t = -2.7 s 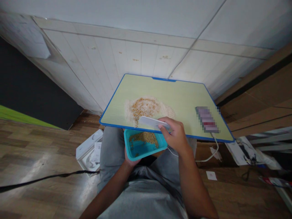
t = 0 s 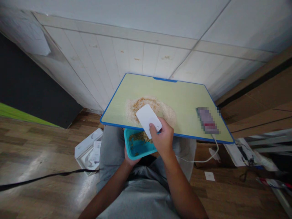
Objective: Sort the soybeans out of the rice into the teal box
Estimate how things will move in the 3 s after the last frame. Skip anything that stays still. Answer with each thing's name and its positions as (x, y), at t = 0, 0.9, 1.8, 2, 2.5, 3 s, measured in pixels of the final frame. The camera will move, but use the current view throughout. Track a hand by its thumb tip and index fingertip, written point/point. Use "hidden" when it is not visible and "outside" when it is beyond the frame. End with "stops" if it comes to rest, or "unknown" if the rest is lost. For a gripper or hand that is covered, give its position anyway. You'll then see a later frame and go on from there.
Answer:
white plastic card: (148, 120) (150, 124) (144, 118) (148, 120) (157, 122) (144, 112)
right hand: (152, 125)/(151, 121) (152, 129)/(152, 126) (146, 121)/(145, 120) (150, 123)/(150, 121) (158, 126)/(159, 123) (146, 115)/(145, 113)

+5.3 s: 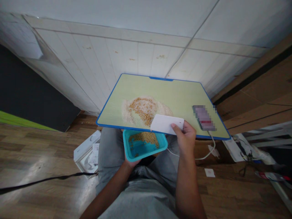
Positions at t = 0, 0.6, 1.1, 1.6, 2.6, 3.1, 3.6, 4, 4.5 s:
white plastic card: (167, 124) (162, 120) (162, 121) (162, 123) (160, 122) (169, 121) (160, 129) (158, 125) (154, 124)
right hand: (171, 124)/(172, 123) (167, 121)/(167, 121) (167, 122)/(167, 121) (166, 123)/(167, 122) (163, 123)/(164, 124) (174, 122)/(175, 121) (165, 131)/(166, 130) (162, 129)/(164, 129) (158, 128)/(160, 129)

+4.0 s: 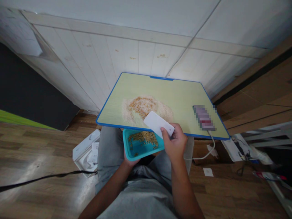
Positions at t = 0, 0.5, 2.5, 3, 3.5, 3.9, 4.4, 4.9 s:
white plastic card: (158, 125) (155, 124) (144, 145) (137, 138) (133, 130) (129, 126) (124, 126) (135, 125)
right hand: (162, 128)/(164, 129) (159, 127)/(160, 128) (157, 141)/(157, 151) (149, 134)/(149, 142) (147, 128)/(145, 131) (142, 123)/(139, 125) (137, 121)/(134, 123) (146, 121)/(144, 123)

